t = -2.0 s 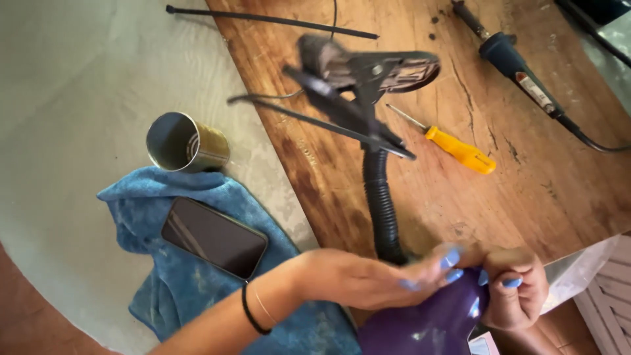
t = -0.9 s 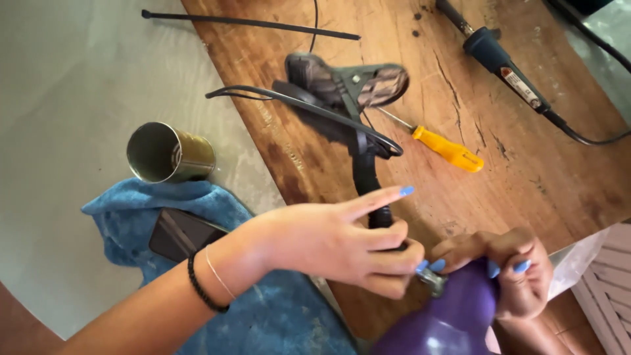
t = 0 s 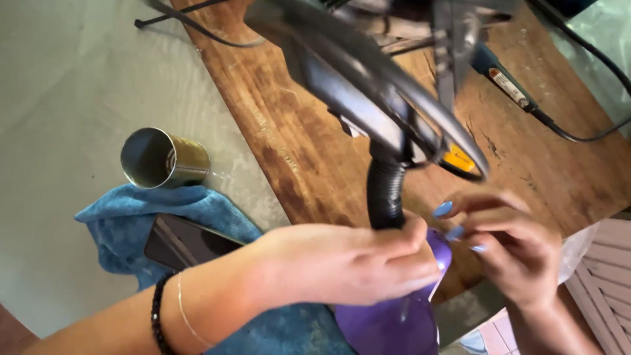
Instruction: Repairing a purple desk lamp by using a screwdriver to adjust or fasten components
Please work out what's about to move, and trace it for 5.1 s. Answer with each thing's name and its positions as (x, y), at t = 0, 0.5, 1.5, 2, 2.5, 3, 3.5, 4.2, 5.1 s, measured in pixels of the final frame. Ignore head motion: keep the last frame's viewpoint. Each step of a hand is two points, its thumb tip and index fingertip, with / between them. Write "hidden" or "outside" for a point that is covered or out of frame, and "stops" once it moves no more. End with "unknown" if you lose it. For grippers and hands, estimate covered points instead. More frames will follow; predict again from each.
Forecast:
purple desk lamp with black gooseneck and clamp: (386, 212) (385, 210) (383, 200) (385, 194) (374, 179) (375, 180) (368, 181) (362, 180) (360, 177)
left hand: (403, 258)/(412, 237) (396, 258)/(410, 236) (384, 248)/(402, 235) (389, 245)/(390, 234) (379, 229)/(382, 221) (373, 227)/(379, 220) (373, 234)/(375, 222) (361, 229)/(370, 220) (364, 227)/(369, 218)
right hand: (475, 242)/(462, 231) (430, 242)/(417, 211) (396, 223)/(386, 219) (386, 227)/(329, 222) (389, 198)/(386, 200) (387, 210)/(346, 214) (393, 233)/(378, 211) (393, 229)/(383, 212) (381, 212)/(341, 203)

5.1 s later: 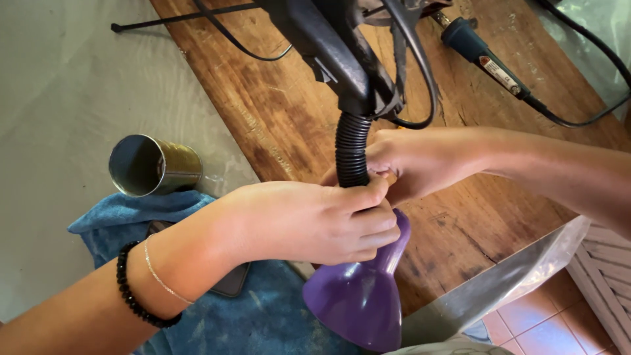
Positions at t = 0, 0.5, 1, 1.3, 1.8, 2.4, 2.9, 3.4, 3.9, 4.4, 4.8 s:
purple desk lamp with black gooseneck and clamp: (352, 176) (354, 177) (361, 183) (361, 188) (364, 194) (352, 188) (266, 251) (96, 105) (200, 110) (281, 204) (360, 186)
left hand: (358, 225)/(363, 216) (358, 227)/(361, 219) (367, 232)/(374, 222) (363, 235)/(370, 226) (372, 242)/(378, 227) (361, 237)/(368, 224) (279, 274)/(299, 259) (171, 116)/(182, 125) (259, 114)/(265, 133) (300, 251)/(303, 232) (348, 238)/(356, 217)
right hand: (376, 209)/(335, 202) (381, 208)/(378, 207) (375, 218)/(329, 204) (375, 222)/(326, 201) (381, 235)/(320, 216) (380, 209)/(376, 203) (368, 150)/(351, 138) (336, 182)/(331, 174) (311, 204)/(306, 200) (362, 182)/(357, 180) (363, 198)/(359, 200)

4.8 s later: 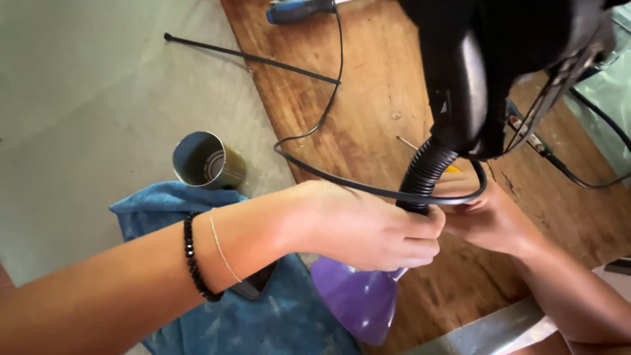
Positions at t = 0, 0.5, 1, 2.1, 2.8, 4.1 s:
purple desk lamp with black gooseneck and clamp: (414, 200) (414, 195) (420, 194) (410, 188) (399, 184) (375, 194)
left hand: (400, 243)/(407, 227) (401, 233)/(409, 220) (408, 235)/(419, 220) (396, 227)/(408, 211) (394, 229)/(399, 212) (375, 193)/(393, 195)
right hand: (414, 212)/(410, 213) (416, 227)/(408, 212) (427, 237)/(421, 217) (415, 220)/(429, 211) (413, 196)/(408, 187) (429, 155)/(419, 150)

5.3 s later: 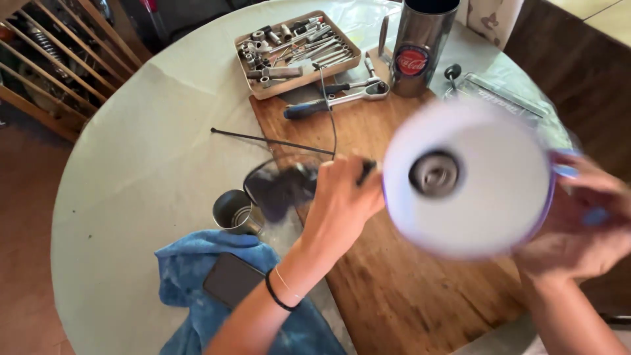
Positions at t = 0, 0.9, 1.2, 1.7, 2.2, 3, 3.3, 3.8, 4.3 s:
purple desk lamp with black gooseneck and clamp: (370, 173) (383, 285) (386, 282) (384, 276) (388, 295) (388, 296) (388, 301) (383, 301) (383, 303)
left hand: (371, 178)/(383, 181) (389, 240)/(395, 250) (388, 239)/(392, 249) (383, 254)/(395, 263) (382, 282)/(399, 300) (372, 285)/(396, 297) (375, 289)/(396, 299) (376, 294)/(390, 297) (378, 299)/(392, 298)
right hand: (591, 226)/(554, 184) (398, 215)/(406, 216) (396, 206)/(405, 210) (396, 209)/(400, 205) (401, 233)/(395, 219) (416, 278)/(409, 274) (436, 244)/(433, 241) (394, 214)/(394, 227) (404, 218)/(403, 223)

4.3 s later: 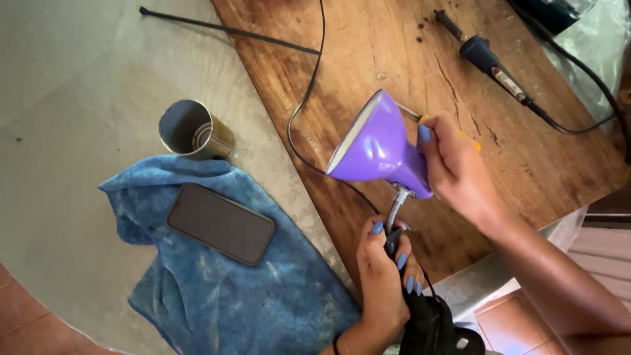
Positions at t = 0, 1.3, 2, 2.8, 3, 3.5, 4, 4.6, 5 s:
purple desk lamp with black gooseneck and clamp: (391, 237) (389, 221) (384, 227) (385, 233) (390, 233) (392, 238) stops
left hand: (384, 232)/(401, 230) (382, 222)/(394, 221) (385, 224)/(395, 229) (386, 228)/(390, 227) (389, 230)/(392, 226) (394, 235)/(393, 231) stops
right hand: (425, 132)/(421, 138) (405, 132)/(403, 138) (413, 133)/(407, 138) (409, 214)/(412, 209) (415, 218)/(417, 213) (412, 220)/(416, 216) (411, 221)/(416, 218) (414, 220)/(418, 217) (412, 214)/(415, 214)

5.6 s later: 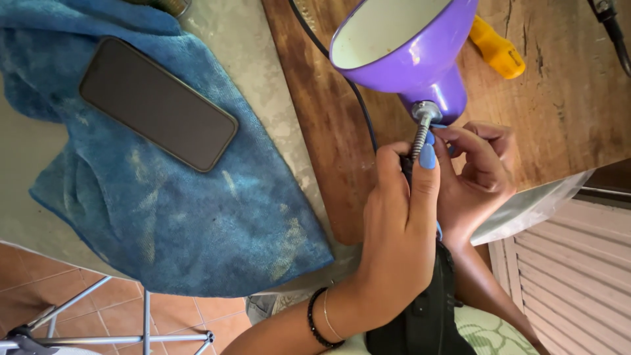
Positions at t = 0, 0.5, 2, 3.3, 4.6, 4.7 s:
purple desk lamp with black gooseneck and clamp: (409, 166) (378, 158) (365, 149) (397, 155) stops
left hand: (426, 159)/(422, 165) (389, 154)/(395, 156) (363, 159)/(378, 163) (411, 154)/(411, 157) (415, 159)/(413, 159) (415, 159)/(413, 158)
right hand: (429, 134)/(440, 131) (444, 141)/(456, 138) (391, 133)/(390, 129) (415, 126)/(468, 125) (420, 123)/(445, 122) (419, 123)/(439, 120)

